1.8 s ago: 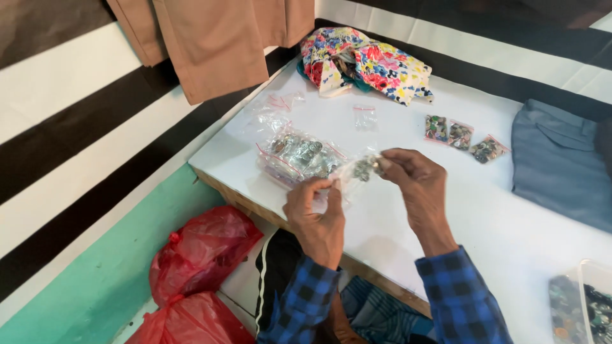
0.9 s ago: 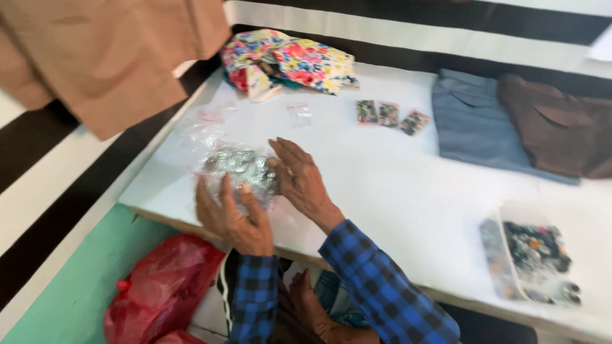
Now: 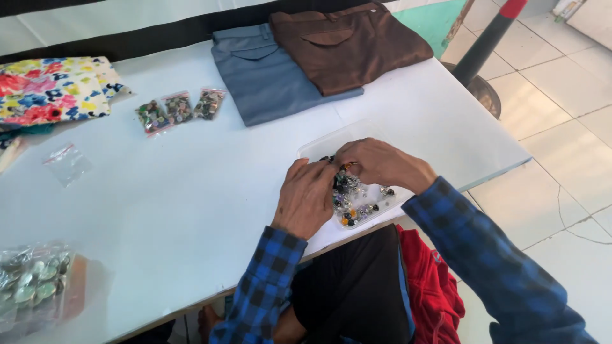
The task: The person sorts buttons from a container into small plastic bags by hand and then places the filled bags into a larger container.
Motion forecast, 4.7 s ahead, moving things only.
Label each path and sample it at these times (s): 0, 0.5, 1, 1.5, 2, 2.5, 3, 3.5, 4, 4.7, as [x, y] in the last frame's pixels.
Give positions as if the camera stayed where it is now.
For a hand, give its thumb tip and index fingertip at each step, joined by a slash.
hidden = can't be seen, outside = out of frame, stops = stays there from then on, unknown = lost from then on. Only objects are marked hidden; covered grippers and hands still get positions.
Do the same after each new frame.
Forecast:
left hand: [333, 179]/[338, 169] [321, 172]/[330, 162] [315, 164]/[324, 156] [314, 162]/[320, 151] [321, 172]/[324, 173] [327, 175]/[326, 179] [331, 173]/[334, 158] [333, 174]/[337, 165] [334, 173]/[336, 164] [343, 164]/[345, 158]
right hand: [346, 171]/[341, 170] [371, 177]/[351, 175] [360, 172]/[350, 175] [335, 176]/[336, 181] [357, 142]/[351, 146] [354, 164]/[349, 168] [347, 144]/[341, 145] [384, 163]/[367, 164] [371, 170]/[362, 170] [361, 161]/[351, 162]

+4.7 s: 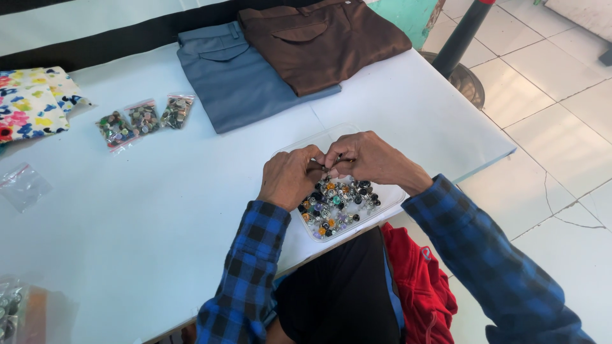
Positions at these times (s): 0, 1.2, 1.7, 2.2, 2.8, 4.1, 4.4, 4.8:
bunch of brown buttons: [321, 165] [316, 163] [327, 154] [292, 165] [193, 227] [196, 227] stops
left hand: [318, 171]/[320, 165] [313, 171]/[316, 167] [327, 162]/[329, 157] [288, 168]/[287, 158] [183, 232]/[183, 225] [186, 238]/[184, 223] stops
right hand: [335, 169]/[324, 170] [355, 179]/[350, 176] [338, 163]/[328, 158] [292, 175]/[277, 161] [196, 235]/[182, 218] [189, 246]/[165, 221] [188, 245]/[169, 220] [189, 243]/[172, 219]

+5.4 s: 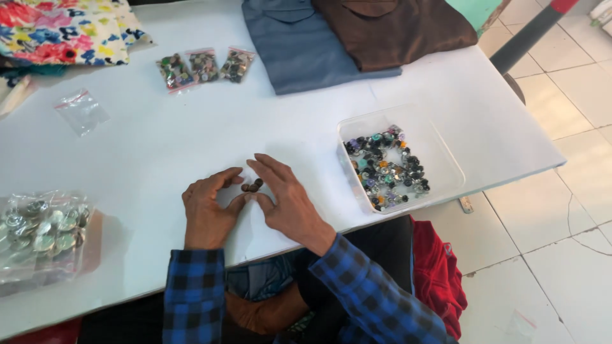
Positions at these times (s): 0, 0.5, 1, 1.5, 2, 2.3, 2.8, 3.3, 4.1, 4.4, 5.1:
bunch of brown buttons: hidden hidden hidden hidden hidden hidden [422, 129] [433, 120] [323, 189] [254, 202] [249, 198]
left hand: [251, 198]/[240, 171] [356, 167]/[358, 160] [379, 159]/[382, 159] [381, 160]/[379, 158] [396, 163]/[395, 157] [401, 152]/[400, 152] [412, 135]/[427, 127] [431, 125]/[435, 114] [319, 198]/[320, 188] [253, 205]/[250, 200] [242, 205]/[244, 188]
right hand: [256, 194]/[248, 160] [423, 149]/[407, 144] [420, 140]/[403, 139] [434, 154]/[426, 160] [441, 153]/[434, 156] [443, 147]/[436, 152] [437, 131]/[428, 136] [444, 123]/[435, 112] [340, 191]/[330, 185] [266, 201]/[255, 197] [262, 197]/[255, 181]

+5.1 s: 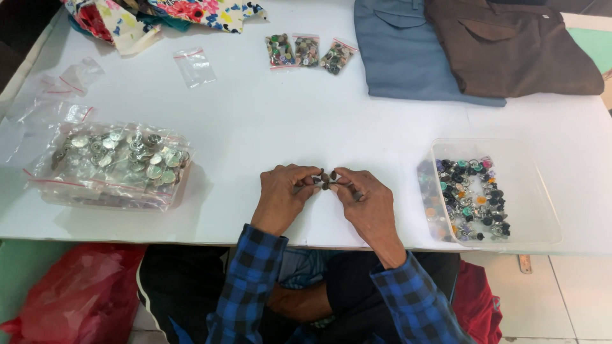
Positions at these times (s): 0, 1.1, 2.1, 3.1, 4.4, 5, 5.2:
left hand: [315, 188]/[323, 173] [321, 195]/[314, 165] [450, 201]/[455, 193] [476, 192]/[482, 178] [448, 185]/[484, 158] [446, 191]/[477, 165] [450, 191]/[475, 168]
right hand: [337, 186]/[336, 170] [338, 190]/[335, 171] [512, 195]/[496, 193] [513, 191]/[499, 177] [485, 186]/[473, 178] [480, 206]/[475, 206] [494, 201]/[488, 208]

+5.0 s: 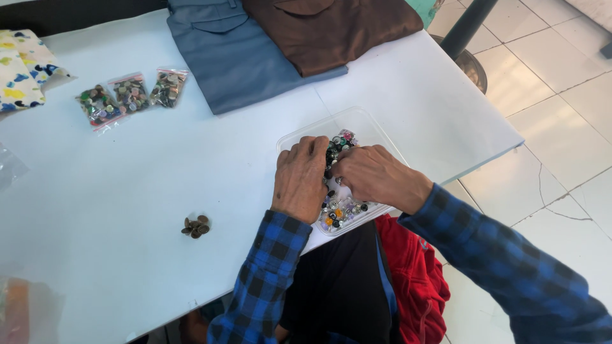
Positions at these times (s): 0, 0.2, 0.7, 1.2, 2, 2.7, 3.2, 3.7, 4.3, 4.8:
bunch of brown buttons: hidden hidden [333, 161] [294, 184] [199, 240] [183, 245] hidden hidden hidden hidden
left hand: [316, 180]/[326, 146] [319, 179]/[326, 150] [336, 173]/[332, 148] [330, 172]/[337, 167] [206, 234]/[191, 235] [186, 250]/[167, 236] [184, 246]/[181, 228] [183, 248]/[181, 229] [186, 247]/[184, 229] [183, 250]/[182, 234]
right hand: [343, 184]/[342, 184] [350, 175]/[351, 182] [349, 163]/[341, 162] [354, 162]/[346, 158] [240, 239]/[234, 238] [193, 248]/[187, 233] [186, 250]/[173, 224] [189, 251]/[175, 227] [187, 255]/[173, 231] [183, 252]/[171, 240]

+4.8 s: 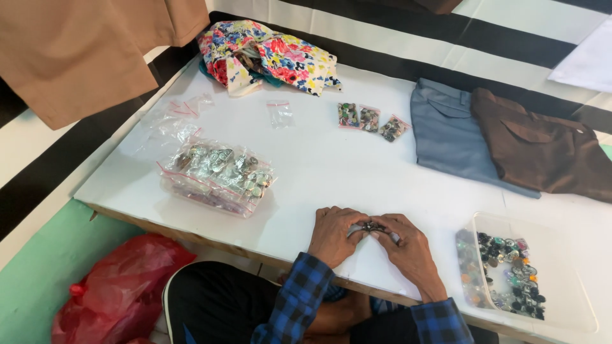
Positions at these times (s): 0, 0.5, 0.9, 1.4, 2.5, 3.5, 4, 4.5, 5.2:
small empty clear zip bag: [279, 115] [279, 115] [279, 115] [314, 130] [356, 166] [385, 201] [381, 205] [401, 221] [363, 215]
left hand: [363, 232]/[369, 221] [360, 224]/[361, 218] [318, 168]/[305, 134] [317, 159]/[318, 151] [347, 153]/[336, 147] [394, 196]/[394, 194] [378, 203]/[379, 200] [396, 243]/[418, 217] [365, 213]/[371, 215]
right hand: [375, 233]/[369, 220] [373, 230]/[369, 217] [350, 181]/[348, 172] [342, 162]/[338, 138] [371, 176]/[373, 174] [391, 209]/[401, 193] [398, 223]/[386, 219] [418, 239]/[406, 238] [393, 222]/[383, 208]

